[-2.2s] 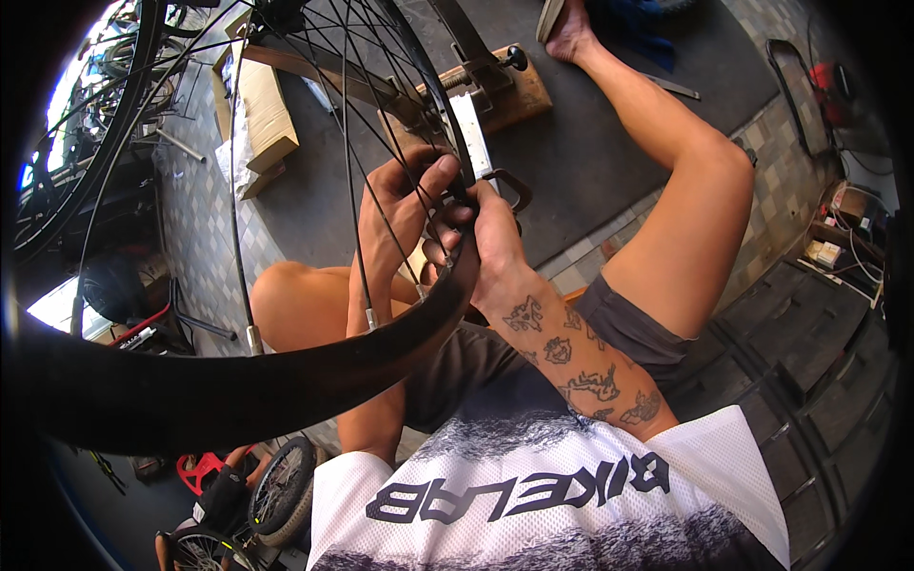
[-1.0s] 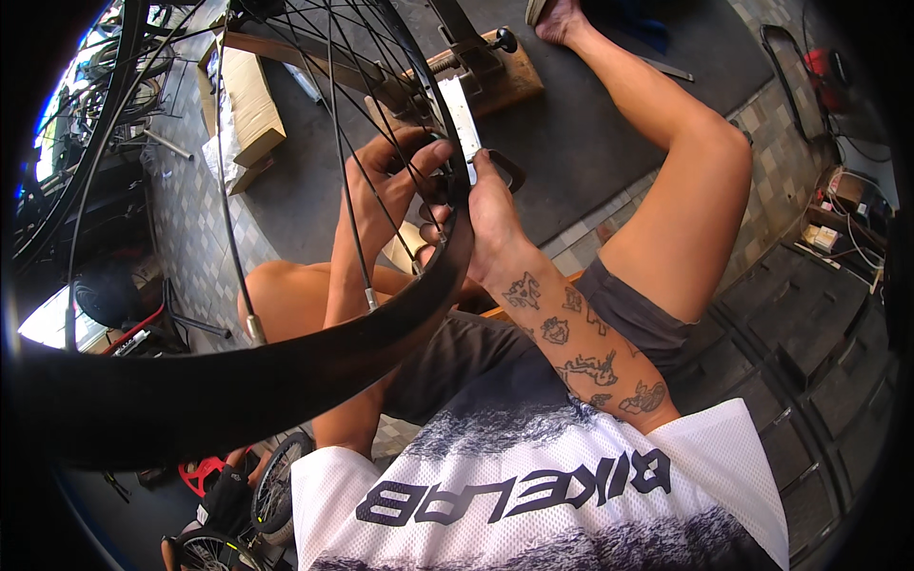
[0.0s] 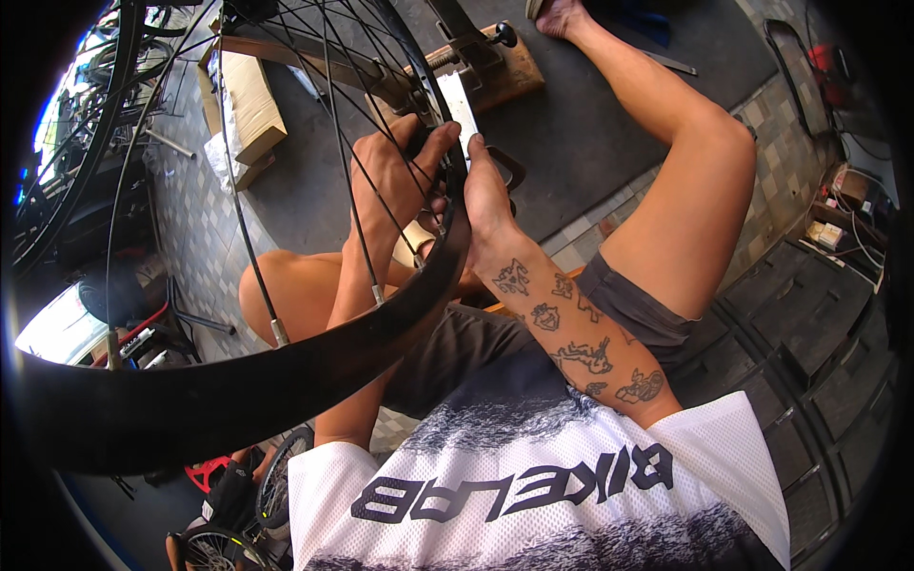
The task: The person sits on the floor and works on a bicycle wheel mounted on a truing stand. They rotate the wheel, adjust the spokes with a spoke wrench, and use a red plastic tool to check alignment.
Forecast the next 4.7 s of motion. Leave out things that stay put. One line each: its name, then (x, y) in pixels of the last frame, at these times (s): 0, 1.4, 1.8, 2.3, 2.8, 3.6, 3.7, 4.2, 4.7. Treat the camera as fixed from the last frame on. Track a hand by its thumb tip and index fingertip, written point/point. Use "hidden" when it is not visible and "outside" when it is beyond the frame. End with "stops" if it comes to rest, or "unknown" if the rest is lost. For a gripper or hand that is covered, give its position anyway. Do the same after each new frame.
black bicycle wheel with red decals: (264, 207) (504, 17) outside outside outside outside outside outside outside
green loop spoke wrench: (426, 146) (472, 141) (464, 129) (455, 159) stops
left hand: (454, 129)/(430, 147) (424, 124)/(426, 94) (437, 101)/(422, 69) (443, 96)/(426, 68) (443, 93)/(423, 66) (436, 177)/(474, 186) (447, 173)/(482, 177) (458, 178)/(481, 169) (447, 177)/(478, 165)
right hand: (482, 138)/(435, 171) (460, 137)/(467, 155) (475, 135)/(478, 133) (470, 158)/(467, 156) (466, 155)/(464, 153) (458, 152)/(462, 144) (458, 156)/(462, 144) (464, 175)/(454, 132) (464, 171)/(447, 136)

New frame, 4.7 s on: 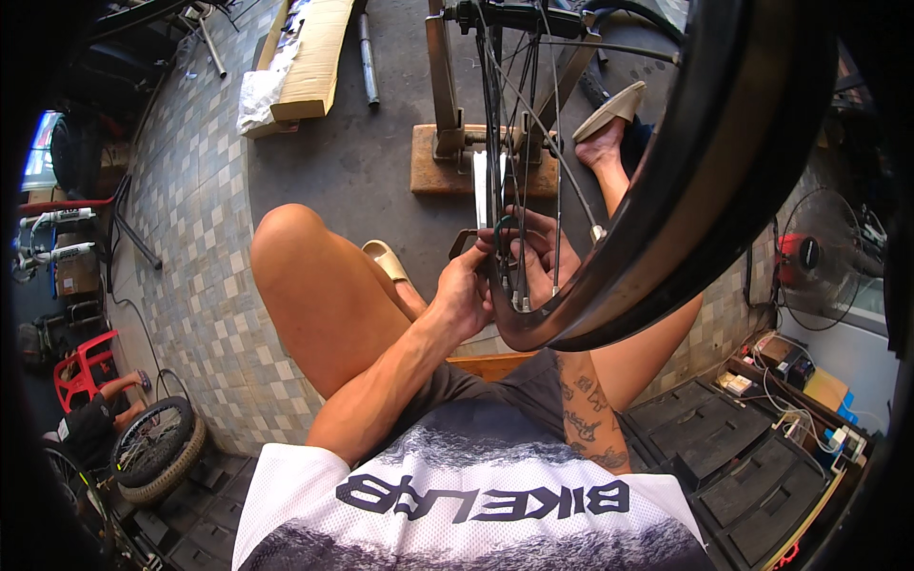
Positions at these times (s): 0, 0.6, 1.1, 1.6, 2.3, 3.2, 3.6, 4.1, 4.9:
black bicycle wheel with red decals: (643, 164) (630, 163) (359, 121) (347, 141) (341, 179) (339, 195) (338, 196) (326, 189) (333, 186)
green loop spoke wrench: (507, 230) (505, 232) (483, 228) (489, 228) (501, 238) (495, 237) (503, 235) (500, 233) (491, 225)
left hand: (481, 238)/(507, 241) (479, 247)/(504, 242) (456, 203)/(468, 208) (490, 213)/(490, 219) (505, 212)/(517, 215) (485, 206)/(514, 210) (496, 213)/(513, 222) (502, 224)/(506, 222) (499, 227)/(480, 227)
right hand: (511, 243)/(509, 210) (506, 248)/(507, 213) (523, 256)/(510, 248) (504, 242)/(469, 252) (500, 241)/(471, 228) (497, 244)/(483, 238) (505, 245)/(479, 225) (502, 244)/(467, 227) (505, 229)/(480, 234)

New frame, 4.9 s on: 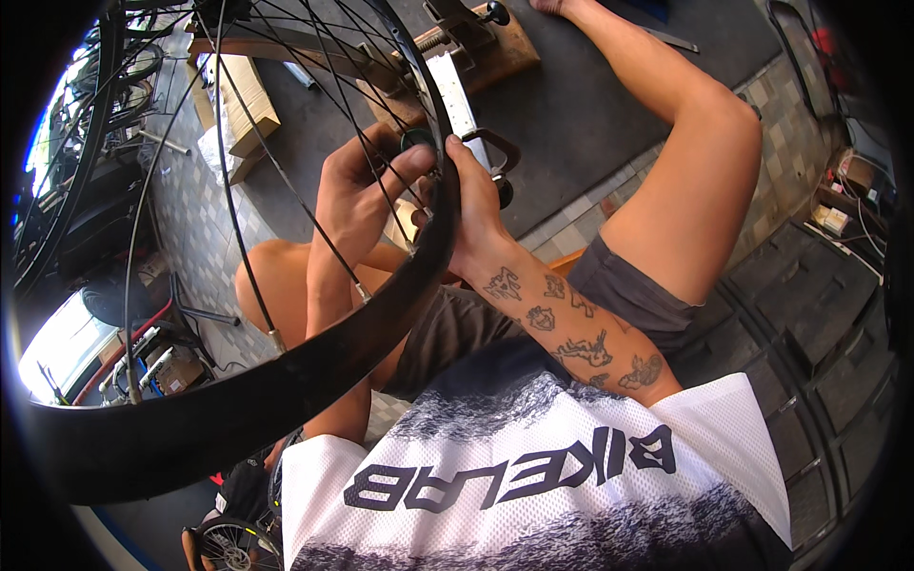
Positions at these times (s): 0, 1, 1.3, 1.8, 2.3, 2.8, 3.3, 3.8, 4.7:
black bicycle wheel with red decals: (257, 214) (237, 199) (351, 99) (481, 17) outside outside (335, 101) (233, 160) (250, 200)
green loop spoke wrench: (418, 148) (417, 150) (435, 141) (464, 127) (455, 138) (455, 143) (438, 143) (423, 144) (414, 158)
left hand: (424, 147)/(412, 156) (434, 145)/(418, 139) (372, 121)/(387, 100) (399, 111)/(409, 95) (404, 108)/(400, 78) (422, 98)/(417, 81) (433, 134)/(426, 125) (430, 146)/(411, 145) (437, 170)/(416, 182)
right hand: (461, 135)/(434, 157) (450, 137)/(438, 170) (448, 144)/(449, 119) (467, 145)/(461, 125) (465, 139)/(462, 119) (452, 144)/(447, 124) (469, 133)/(470, 136) (462, 147)/(438, 174) (454, 169)/(423, 193)

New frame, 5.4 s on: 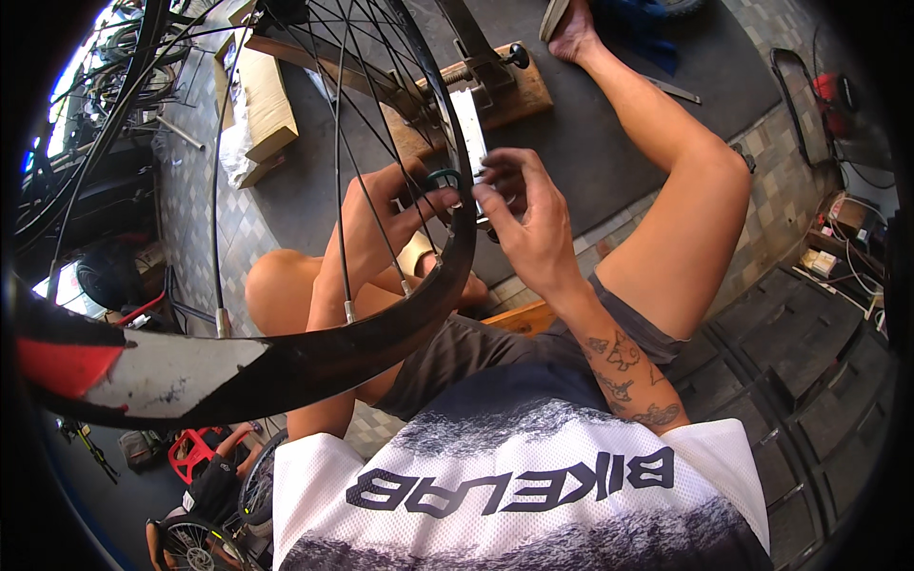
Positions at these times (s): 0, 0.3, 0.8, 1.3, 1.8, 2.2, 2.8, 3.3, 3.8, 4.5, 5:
black bicycle wheel with red decals: (264, 193) (269, 200) (265, 202) (267, 190) (273, 182) (280, 192) (280, 205) (273, 208) (271, 210) (268, 215) (270, 206)
green loop spoke wrench: (444, 184) (472, 159) (449, 167) (449, 165) (441, 181) (450, 186) (448, 182) (443, 183) (442, 183) (432, 190) (366, 226)
left hand: (454, 195)/(431, 199) (423, 167)/(428, 154) (430, 145)/(429, 142) (445, 167)/(449, 154) (440, 177)/(453, 159) (442, 173)/(457, 173) (451, 180)/(448, 175) (451, 170)/(437, 184) (429, 181)/(453, 163) (435, 182)/(434, 175) (341, 220)/(361, 189)
right hand: (476, 190)/(490, 172) (472, 168)/(472, 156) (459, 170)/(451, 158) (460, 178)/(455, 158) (494, 183)/(449, 211) (482, 184)/(454, 193) (481, 174)/(456, 189) (480, 170)/(451, 187) (476, 176)/(443, 184) (483, 171)/(440, 193) (480, 181)/(439, 212)

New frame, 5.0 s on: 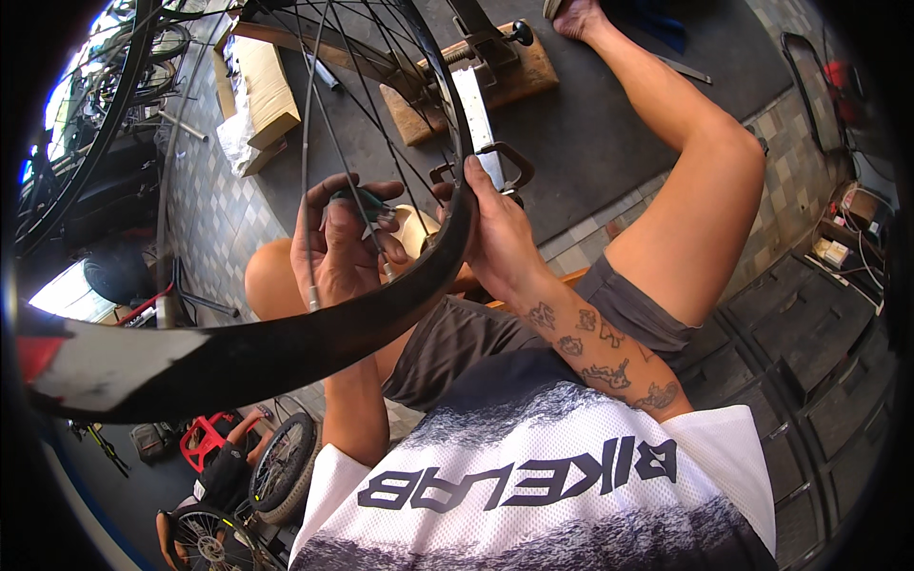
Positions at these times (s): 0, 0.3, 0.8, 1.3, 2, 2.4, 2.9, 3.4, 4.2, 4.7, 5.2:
black bicycle wheel with red decals: (264, 193) (265, 198) (268, 206) (272, 213) (273, 205) (266, 205) (271, 215) (248, 161) (546, 4) outside outside
green loop spoke wrench: (358, 208) (415, 193) (417, 183) (434, 178) (428, 173) (430, 185) (432, 177) (451, 155) (496, 134) (508, 136) (473, 160)
left hand: (331, 203)/(353, 171) (386, 184)/(397, 159) (426, 186)/(420, 157) (449, 191)/(442, 161) (460, 156)/(432, 157) (387, 184)/(457, 163) (429, 184)/(440, 166) (452, 162)/(454, 144) (451, 137)/(428, 94) stops
right hand: (479, 159)/(438, 192) (476, 152)/(439, 182) (473, 157)/(441, 183) (478, 158)/(438, 171) (471, 155)/(455, 178) (473, 161)/(458, 195) (472, 157)/(440, 177) (478, 164)/(477, 146) (487, 143)/(494, 114) (510, 141)/(524, 116) (474, 174)/(472, 141)

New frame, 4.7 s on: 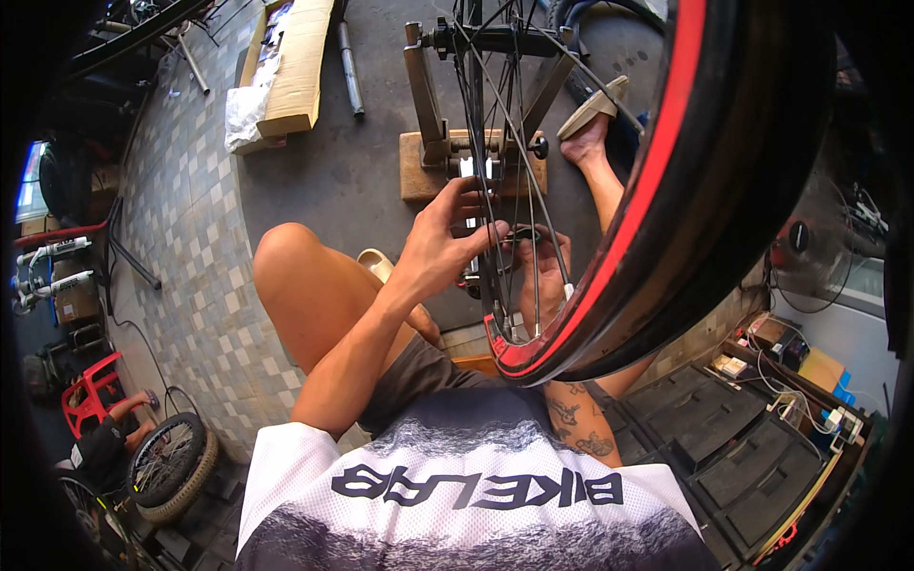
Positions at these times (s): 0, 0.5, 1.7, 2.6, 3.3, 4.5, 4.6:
black bicycle wheel with red decals: (628, 171) (636, 175) (605, 176) (611, 177) (606, 181) (323, 143) (325, 142)
green loop spoke wrench: (520, 234) (503, 247) (496, 240) (486, 246) (482, 247) stops
left hand: (504, 227)/(486, 183) (500, 227)/(485, 180) (498, 209)/(486, 165) (502, 234)/(496, 242) (508, 242)/(482, 240) (475, 248)/(486, 237) (474, 249)/(486, 238)
right hand: (522, 239)/(535, 222) (503, 259)/(503, 231) (492, 256)/(493, 235) (503, 255)/(477, 266) (494, 254)/(479, 264) (486, 257)/(462, 256) (486, 257)/(463, 256)

